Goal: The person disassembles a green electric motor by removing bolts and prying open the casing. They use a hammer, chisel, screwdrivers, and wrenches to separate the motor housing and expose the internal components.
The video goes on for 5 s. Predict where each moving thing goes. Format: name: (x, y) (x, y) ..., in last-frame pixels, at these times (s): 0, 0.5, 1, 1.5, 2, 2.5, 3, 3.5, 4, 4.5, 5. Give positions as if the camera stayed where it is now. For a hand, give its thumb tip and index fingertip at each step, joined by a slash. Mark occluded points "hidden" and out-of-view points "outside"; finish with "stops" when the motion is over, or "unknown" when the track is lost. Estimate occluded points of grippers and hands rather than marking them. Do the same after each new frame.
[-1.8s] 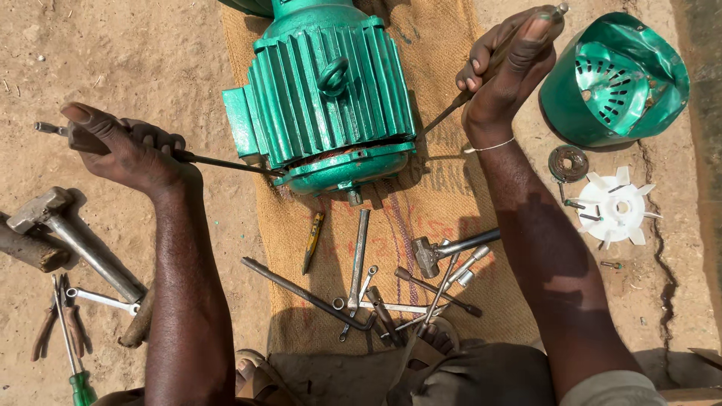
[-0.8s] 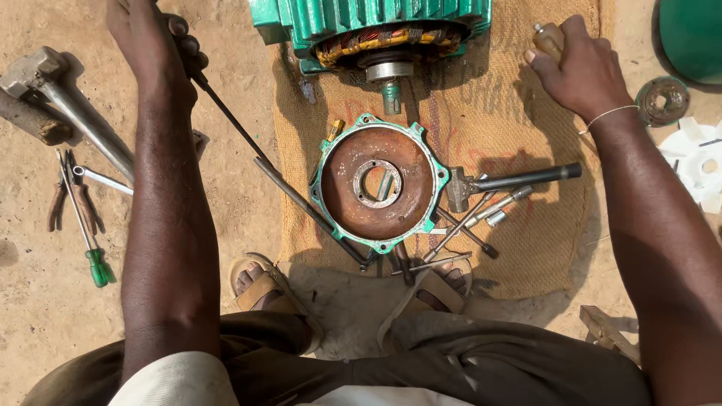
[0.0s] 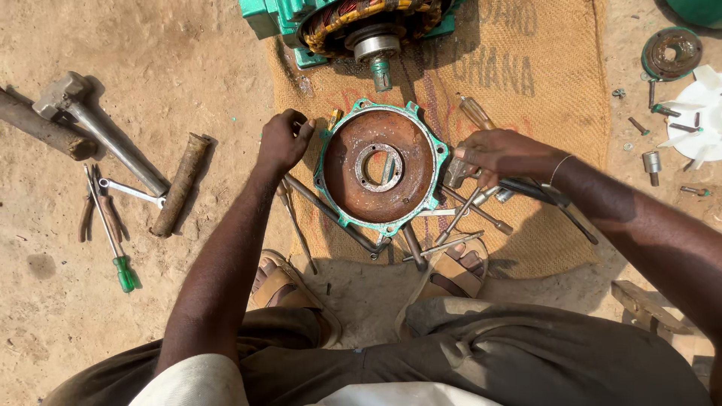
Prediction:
round green motor end cover with rusty interior: (379, 167) (376, 170) (387, 180) (439, 208) (634, 201) (720, 257) (678, 244) stops
small hammer with steel handle: (502, 183) (502, 183) (502, 183) (502, 183) (502, 183) (502, 183) (502, 183) (504, 180) (519, 196) (486, 170) (486, 170)
T-shaped double-ended socket wrench: (475, 210) (475, 210) (475, 210) (475, 210) (475, 210) (475, 210) (475, 210) (467, 201) (450, 190) stops
left hand: (319, 118)/(307, 118) (343, 115)/(328, 121) (344, 111)/(337, 131) (365, 105)/(359, 133) (368, 103)/(357, 128) (374, 106)/(366, 127) (397, 117)/(392, 139) (417, 173)/(400, 172) (298, 46)/(288, 35) outside outside
right hand: (459, 153)/(464, 161) (419, 173)/(428, 174) (427, 184)/(419, 183) (480, 251)/(467, 230) (621, 264)/(621, 240) (674, 281)/(667, 265) (655, 264)/(615, 247) (537, 199)/(557, 188) (496, 195)/(496, 169) outside outside

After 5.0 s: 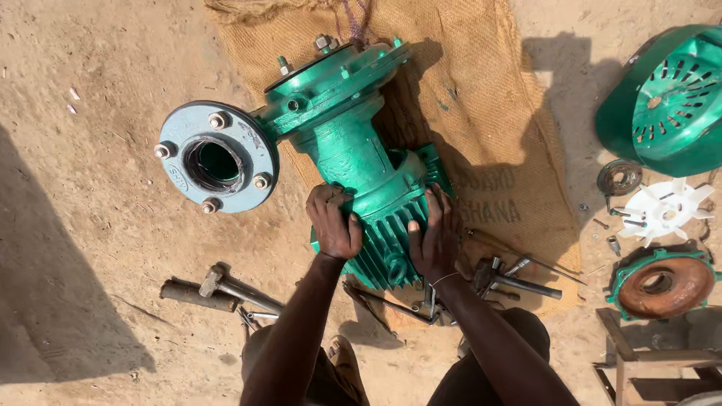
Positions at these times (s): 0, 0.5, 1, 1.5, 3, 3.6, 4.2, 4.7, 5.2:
short chrome socket: (614, 244) (614, 244) hidden hidden hidden hidden hidden hidden (575, 243)
left hand: (355, 212)/(349, 190) (355, 224)/(356, 205) (347, 224)/(344, 200) (337, 211)/(332, 177) (352, 208)/(341, 172) (349, 229)/(344, 196) (355, 235)/(345, 205) (340, 204)/(333, 175) (334, 201)/(328, 171)
right hand: (413, 220)/(428, 190) (409, 229)/(433, 203) (395, 224)/(427, 208) (444, 267)/(459, 267) (462, 290)/(470, 292) (485, 296)/(485, 296) (510, 264)/(516, 264) (547, 229)/(574, 245) (546, 228)/(569, 238)

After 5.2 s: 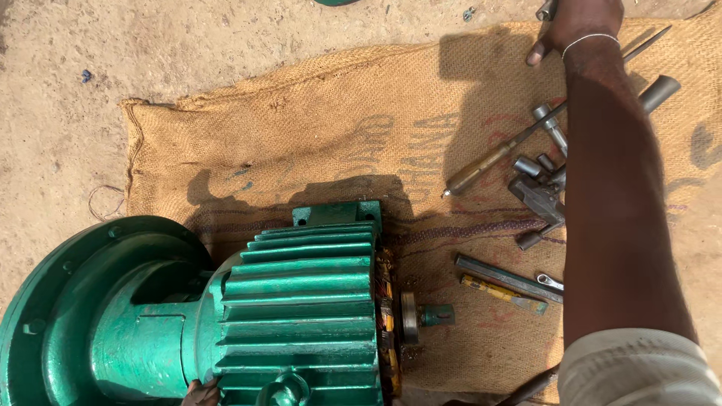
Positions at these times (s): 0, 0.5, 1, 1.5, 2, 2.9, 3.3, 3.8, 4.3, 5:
short chrome socket: (547, 11) (535, 185) (478, 365) (447, 376) (459, 354) (467, 355) (488, 360) (497, 379) (455, 332) (488, 345)
thin steel punch rod: (647, 258) (647, 258) (647, 258) (647, 258) (647, 258) (561, 384) outside outside (470, 364) (507, 382)
yellow chisel: (502, 293) (502, 293) (502, 293) (502, 293) (502, 293) (502, 293) (502, 293) (502, 293) (496, 301) outside
short green-headed bolt: hidden (508, 173) (475, 366) (442, 371) hidden hidden hidden (487, 374) hidden hidden
left hand: (219, 389)/(188, 369) (238, 400)/(208, 378) outside (442, 365)/(457, 361) (446, 333)/(462, 345) (454, 332)/(476, 347) (470, 334)/(497, 353) (493, 347)/(505, 372) (450, 302)/(460, 324) (487, 316)/(490, 337)
right hand: (524, 58)/(557, 19) (523, 176)/(527, 167) (502, 383)/(485, 354) (584, 321)/(588, 310) (628, 223)/(664, 212) unknown

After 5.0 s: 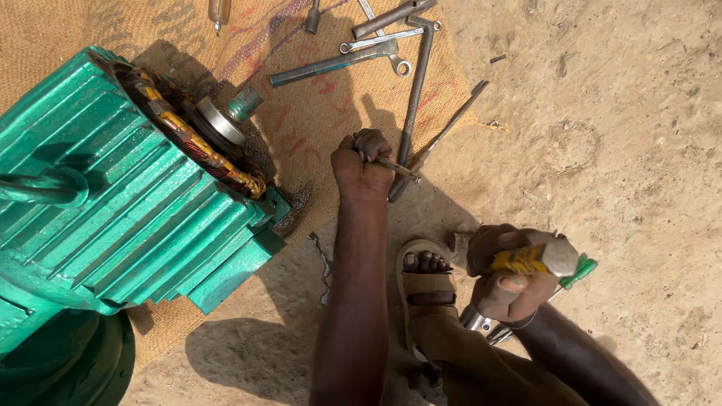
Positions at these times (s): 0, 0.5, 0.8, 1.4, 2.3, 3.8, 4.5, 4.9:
short chrome socket: (363, 151) (365, 145) (368, 145) (360, 146) (360, 190) (164, 240) (168, 236) (156, 244)
thin steel punch rod: (395, 167) (400, 165) (405, 169) (391, 184) (344, 130) stops
yellow chisel: (530, 259) (446, 190) (521, 282) (444, 155) (359, 117) stops
left hand: (349, 131)/(355, 140) (353, 127)/(358, 134) (358, 124)/(364, 133) (341, 130)/(357, 130) (372, 195)/(369, 182) (175, 247)/(149, 241) (153, 242)/(160, 236) (159, 243)/(153, 238)
right hand: (475, 239)/(472, 214) (464, 229)/(465, 218) (468, 231)/(469, 221) (437, 173)/(442, 174) (393, 86)/(376, 58) (67, 211)/(16, 129) (104, 197)/(72, 123) (133, 232)/(29, 169)

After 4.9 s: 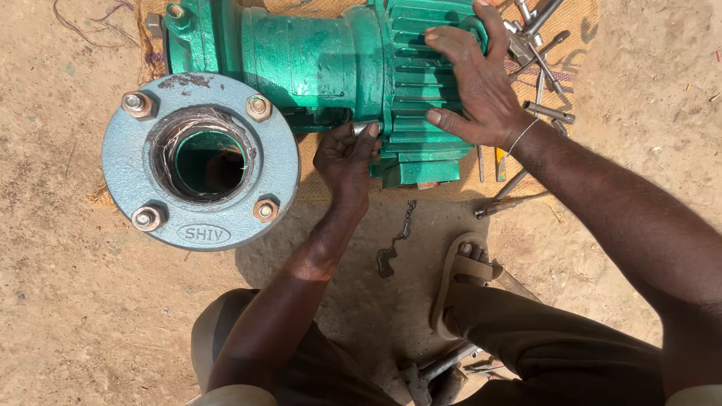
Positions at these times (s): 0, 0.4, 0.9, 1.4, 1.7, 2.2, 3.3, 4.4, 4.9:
short chrome socket: (364, 129) (343, 133) (332, 141) (365, 125) (377, 116) (380, 110) stops
long L-shaped socket handle: (519, 178) (525, 174) (526, 171) (586, 95) outside outside outside outside (473, 4)
left hand: (372, 129)/(363, 124) (348, 135)/(343, 136) (337, 142)/(335, 142) (374, 127)/(368, 127) (387, 114)/(379, 114) (389, 105)/(385, 113) (390, 106)/(389, 115) (395, 115)/(389, 108) (402, 136)/(389, 114)
right hand: (430, 108)/(436, 37) (546, 151)/(543, 139) (509, 176)/(516, 176) (553, 99)/(548, 95) (443, 53)/(403, 62) (407, 55)/(398, 51) (384, 64)/(377, 68) (391, 67)/(371, 75) (416, 80)/(395, 80)

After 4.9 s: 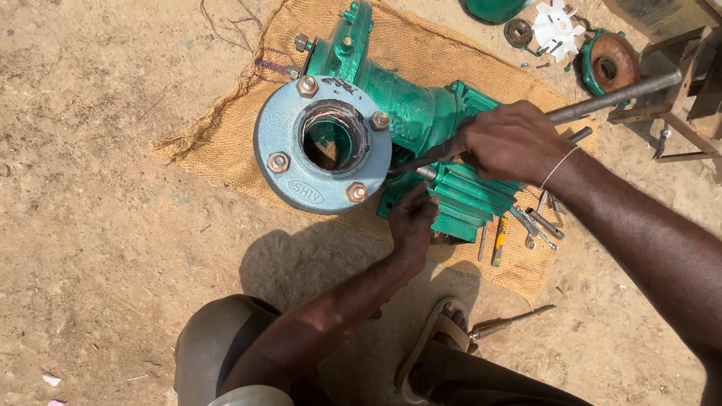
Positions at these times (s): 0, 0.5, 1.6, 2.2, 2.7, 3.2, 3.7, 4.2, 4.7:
short chrome socket: (426, 173) (414, 173) (408, 175) (415, 174) (421, 172) (418, 167) (413, 169) (407, 179) (384, 173)
long L-shaped socket handle: (530, 122) (364, 250) (354, 212) (360, 219) (385, 262) (427, 85) (417, 75) (525, 120) (512, 240)
left hand: (435, 197)/(429, 177) (386, 172)/(390, 176) (392, 158)/(380, 147) (409, 161)/(413, 158) (403, 161)/(400, 186) (416, 135)/(405, 127) (396, 132)/(383, 107) (412, 170)/(398, 180) (391, 157)/(375, 180)
right hand: (469, 157)/(451, 152) (370, 254)/(356, 243) (319, 221)/(312, 215) (326, 229)/(319, 247) (382, 326)/(378, 269) (423, 39)/(434, 48) (396, 49)/(410, 59) (517, 94)/(516, 101) (500, 233)/(510, 238)

